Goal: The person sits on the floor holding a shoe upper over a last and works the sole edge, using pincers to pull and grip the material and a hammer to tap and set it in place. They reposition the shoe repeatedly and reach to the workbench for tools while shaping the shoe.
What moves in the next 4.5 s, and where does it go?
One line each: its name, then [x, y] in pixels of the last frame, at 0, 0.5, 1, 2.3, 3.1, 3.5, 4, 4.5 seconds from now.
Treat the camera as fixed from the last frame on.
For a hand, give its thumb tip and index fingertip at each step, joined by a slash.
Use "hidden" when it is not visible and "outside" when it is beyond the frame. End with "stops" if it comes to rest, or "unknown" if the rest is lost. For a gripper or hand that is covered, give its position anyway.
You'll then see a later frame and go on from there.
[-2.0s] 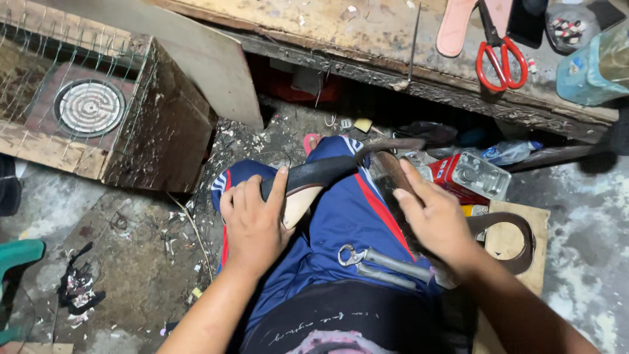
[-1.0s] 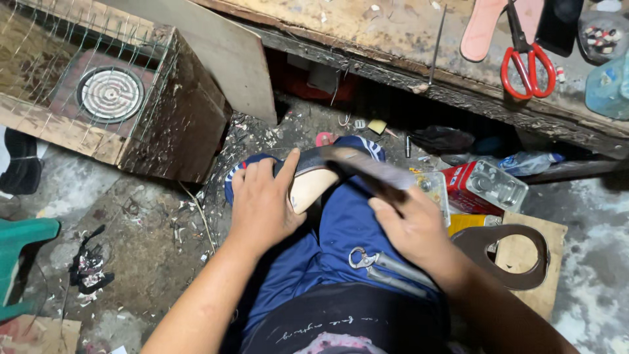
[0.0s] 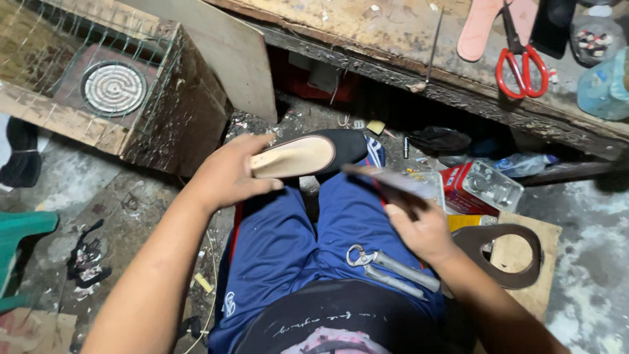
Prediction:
black shoe on wooden last: [307, 155] [294, 163] [285, 167] [282, 170] [287, 171] [288, 173] [291, 178] [286, 173]
cobbler's hammer with wooden handle: [401, 197] [407, 189] [322, 172] [358, 168] [373, 165] [388, 165] [321, 176] [395, 161]
left hand: [278, 184]/[269, 140] [293, 176]/[253, 133] [254, 177]/[250, 172] [254, 183]/[245, 175] [254, 185]/[247, 175] [265, 204]/[243, 165] [279, 205]/[245, 165] [277, 201]/[229, 157]
right hand: [389, 211]/[392, 194] [396, 214]/[397, 193] [336, 203]/[330, 168] [363, 195]/[368, 158] [374, 191]/[379, 158] [389, 194]/[394, 154] [328, 203]/[321, 166] [401, 189]/[405, 151]

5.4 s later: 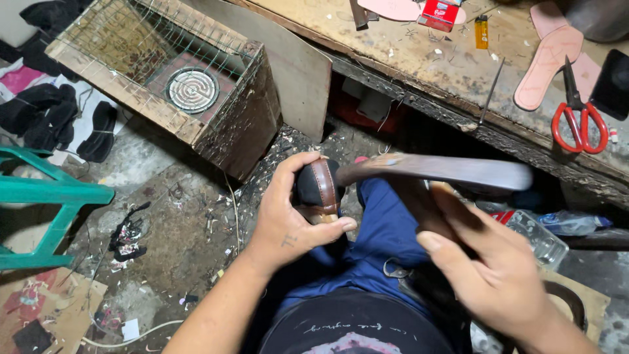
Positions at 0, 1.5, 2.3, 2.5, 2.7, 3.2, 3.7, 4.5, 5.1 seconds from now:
black shoe on wooden last: [319, 195] [303, 242] [303, 248] [301, 248] [302, 250] [299, 239] [303, 238] [325, 211] [347, 223]
cobbler's hammer with wooden handle: [425, 202] [338, 213] [366, 188] [360, 201] [355, 208] [422, 220] [401, 197] [455, 210] [426, 200]
left hand: [348, 225]/[314, 155] [288, 191]/[300, 181] [286, 196]/[297, 188] [279, 196]/[291, 187] [269, 191]/[295, 183] [274, 173]/[291, 181] [302, 221]/[313, 200] [353, 234]/[325, 185] [372, 249]/[347, 195]
right hand: [431, 242]/[437, 190] [317, 255]/[325, 234] [378, 224]/[372, 180] [373, 230]/[369, 187] [366, 234]/[365, 193] [388, 249]/[388, 219] [408, 235]/[405, 205] [434, 238]/[431, 205] [442, 237]/[436, 200]

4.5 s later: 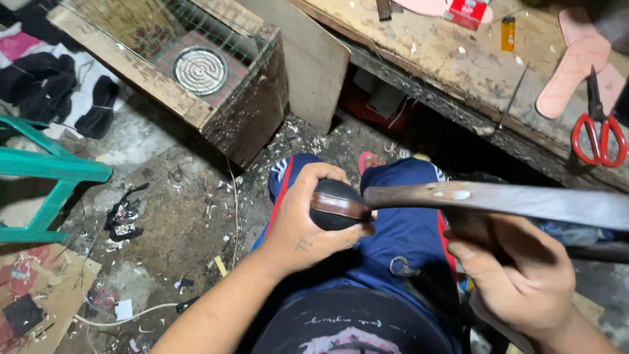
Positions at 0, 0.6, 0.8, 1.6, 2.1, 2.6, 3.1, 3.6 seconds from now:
black shoe on wooden last: [339, 208] [360, 222] [369, 223] [362, 198] [360, 197] [350, 209] [349, 161] [374, 186]
cobbler's hammer with wooden handle: [477, 218] [449, 206] [448, 209] [510, 198] [472, 213] [554, 141] [605, 139] [605, 139]
left hand: [366, 234]/[340, 182] [384, 250]/[362, 193] [393, 250]/[371, 189] [393, 219]/[391, 173] [390, 219]/[390, 173] [380, 231]/[383, 190] [366, 167]/[346, 125] [317, 195]/[325, 176]
right hand: [448, 243]/[447, 210] [458, 244]/[455, 206] [464, 245]/[458, 206] [491, 222]/[507, 187] [464, 237]/[470, 204] [536, 164]/[567, 133] [515, 158]/[531, 142] [413, 192]/[409, 167]

